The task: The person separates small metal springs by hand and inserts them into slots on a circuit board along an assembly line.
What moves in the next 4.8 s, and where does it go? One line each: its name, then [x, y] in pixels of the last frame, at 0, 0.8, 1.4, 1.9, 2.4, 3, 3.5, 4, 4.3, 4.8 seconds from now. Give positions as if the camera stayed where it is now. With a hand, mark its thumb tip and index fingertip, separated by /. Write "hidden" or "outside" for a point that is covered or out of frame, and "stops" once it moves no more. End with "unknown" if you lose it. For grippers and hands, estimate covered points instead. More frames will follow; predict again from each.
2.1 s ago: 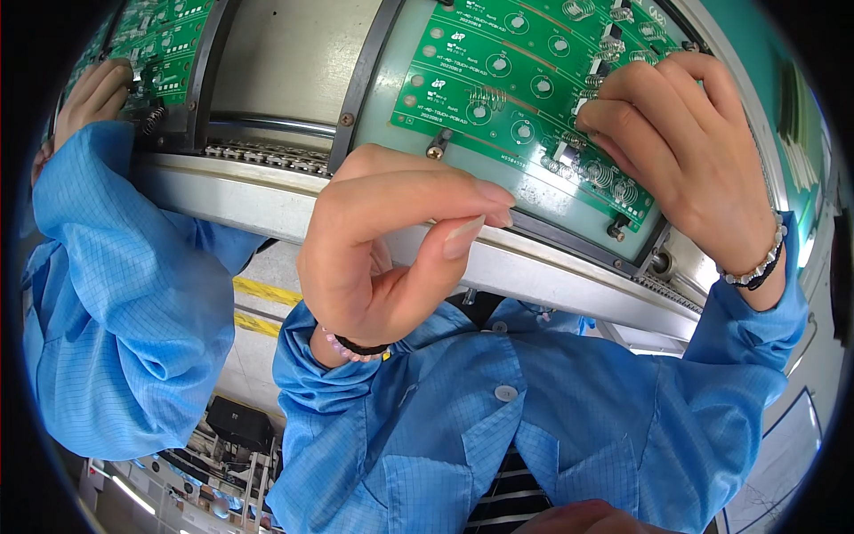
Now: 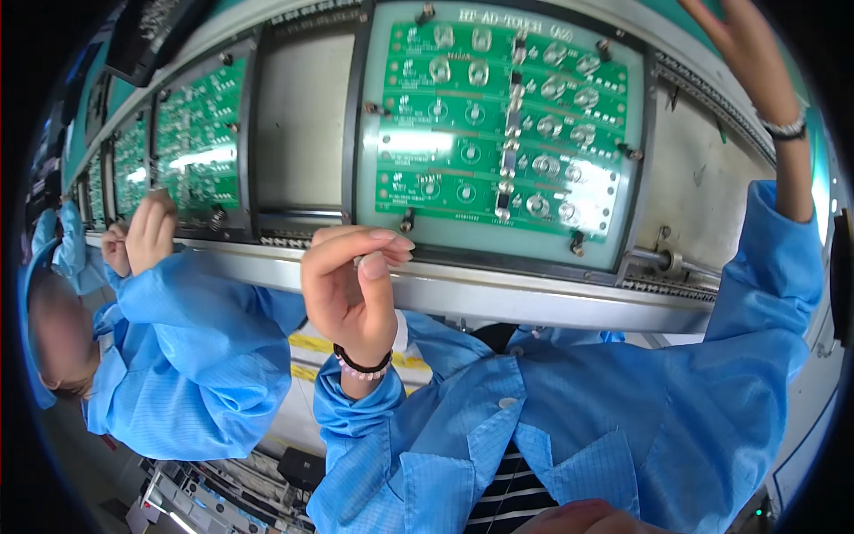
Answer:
green circuit board panel in black carrier frame: [500, 131] [500, 131] [502, 119] [508, 119] stops
left hand: [381, 257]/[376, 238] [426, 199]/[497, 158] [430, 197]/[497, 158] [430, 193]/[502, 157] [432, 192]/[503, 157] [403, 217]/[436, 173] [381, 223]/[392, 192] [402, 229]/[400, 201] [412, 228]/[409, 201] [391, 224]/[403, 202]
right hand: outside [662, 27]/[655, 13] [678, 20]/[667, 9] [669, 15]/[658, 1] [664, 10]/outside [647, 78]/[612, 43] [611, 188]/[546, 156] [611, 198]/[553, 155] [607, 199]/[554, 158] [617, 200]/[565, 160]

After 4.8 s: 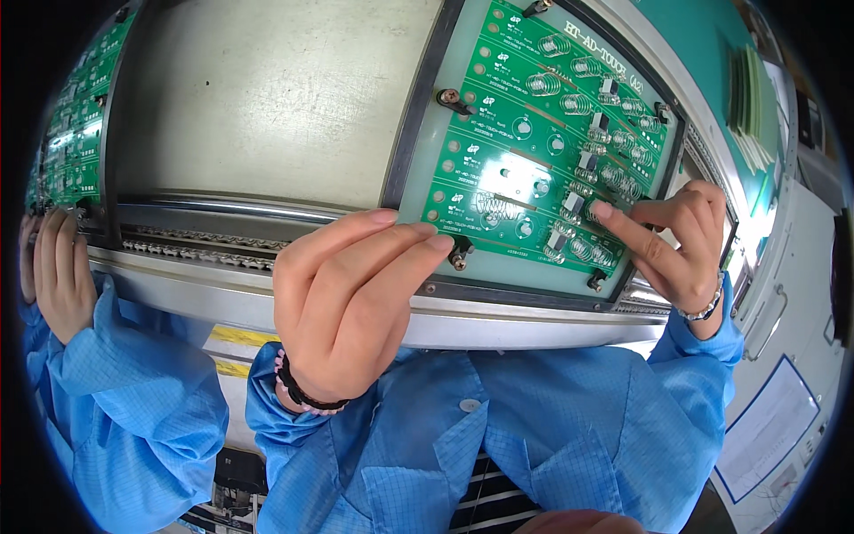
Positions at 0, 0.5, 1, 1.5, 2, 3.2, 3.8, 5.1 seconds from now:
green circuit board panel in black carrier frame: [554, 140] [554, 140] [554, 140] [536, 147] stops
left hand: [388, 257]/[432, 234] [377, 257]/[421, 235] [359, 256]/[408, 234] [338, 246]/[369, 218] [306, 232]/[300, 192] [307, 225]/[324, 199] [480, 12]/outside [507, 58]/[536, 42]
right hand: [633, 246]/[607, 203] [624, 237]/[592, 199] [656, 230]/[631, 195] [679, 176]/[679, 171] [662, 161]/[665, 162] outside outside outside

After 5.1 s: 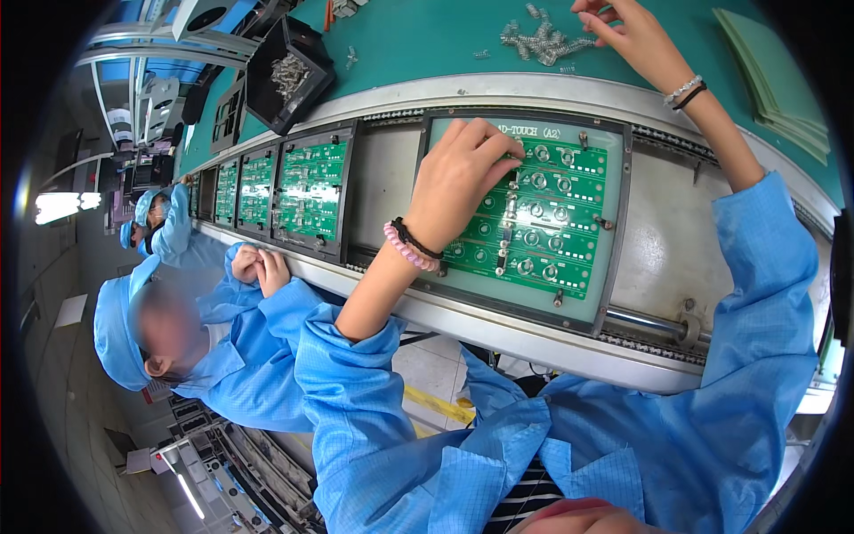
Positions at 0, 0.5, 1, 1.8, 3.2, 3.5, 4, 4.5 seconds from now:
small metal coil spring: hidden hidden [532, 346] hidden [516, 201] [516, 207] [520, 206] [524, 205]
small metal coil spring: hidden hidden [523, 345] [421, 285] [422, 275] stops
left hand: [511, 163]/[517, 148] [523, 347]/[553, 300] [523, 349]/[532, 323] [421, 293]/[417, 272] [424, 284]/[416, 263] [421, 284]/[415, 267] stops
right hand: [587, 16]/[588, 12] [548, 341]/[536, 322] [556, 365]/[530, 355] [485, 241]/[460, 232] [532, 203]/[490, 201] [529, 207]/[486, 204] [531, 207]/[487, 201] [535, 212]/[488, 204]

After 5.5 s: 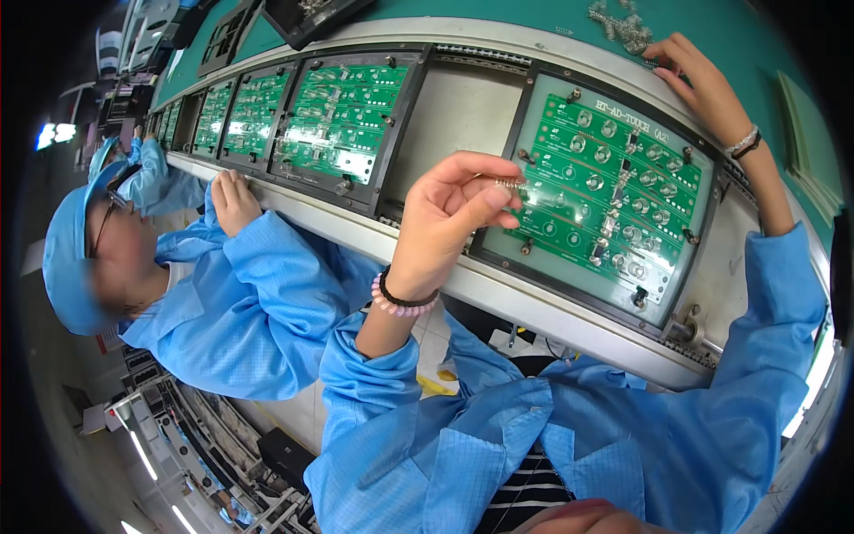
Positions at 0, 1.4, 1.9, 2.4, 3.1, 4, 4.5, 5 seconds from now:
small metal coil spring: [510, 186] [564, 171] stops
small metal coil spring: hidden hidden hidden hidden hidden [693, 206] [638, 205] [580, 207]
small metal coil spring: hidden hidden hidden hidden hidden [544, 57] [493, 196] [480, 214]
left hand: [498, 193]/[507, 165] [558, 181]/[584, 150] [554, 179]/[585, 153] [555, 182]/[591, 156] [549, 166]/[573, 143] [540, 56]/[539, 45] [497, 218]/[502, 187] [482, 223]/[480, 200]
right hand: [662, 72]/[652, 54] [743, 216]/[734, 211] [743, 226]/[735, 220] [743, 228]/[735, 220] [736, 229]/[732, 218] [699, 213]/[688, 187] [644, 218]/[639, 193] [601, 215]/[567, 193]

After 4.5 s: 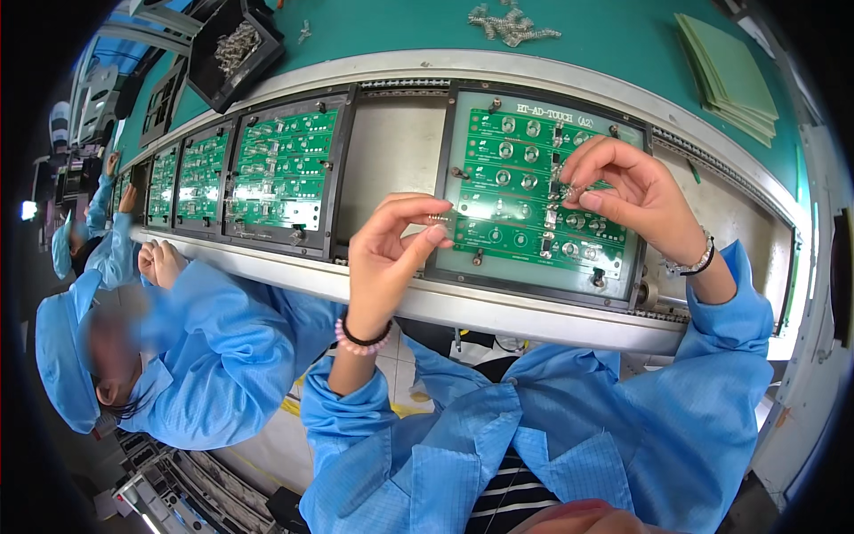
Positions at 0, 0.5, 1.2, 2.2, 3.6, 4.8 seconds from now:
green circuit board panel in black carrier frame: [543, 187] [543, 187] [543, 187] [546, 186] [545, 196] [529, 218]
small metal coil spring: [574, 194] [521, 208] hidden [528, 213] [528, 213] hidden
small metal coil spring: [438, 218] [429, 237] [431, 235] [459, 207] [500, 210] hidden
left hand: [445, 237]/[444, 207] [432, 245]/[426, 223] [432, 245]/[425, 223] [454, 221]/[454, 190] [496, 217]/[507, 201] unknown
right hand: [584, 204]/[574, 181] [544, 211]/[507, 198] [546, 217]/[512, 208] [651, 197]/[640, 187] [652, 186]/[638, 177] unknown

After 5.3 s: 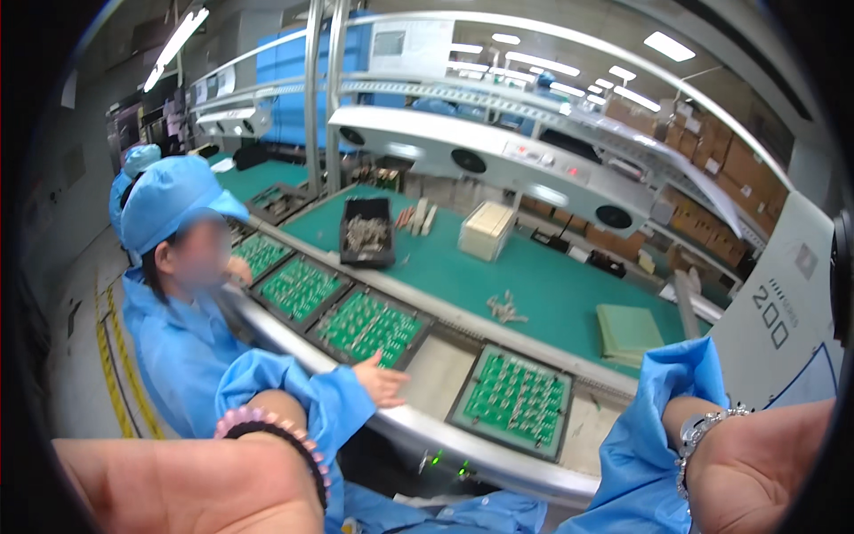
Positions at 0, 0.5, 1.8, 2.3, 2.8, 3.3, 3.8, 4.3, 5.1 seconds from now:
small metal coil spring: hidden hidden hidden hidden hidden [487, 376] [498, 382] [509, 388] [489, 395]

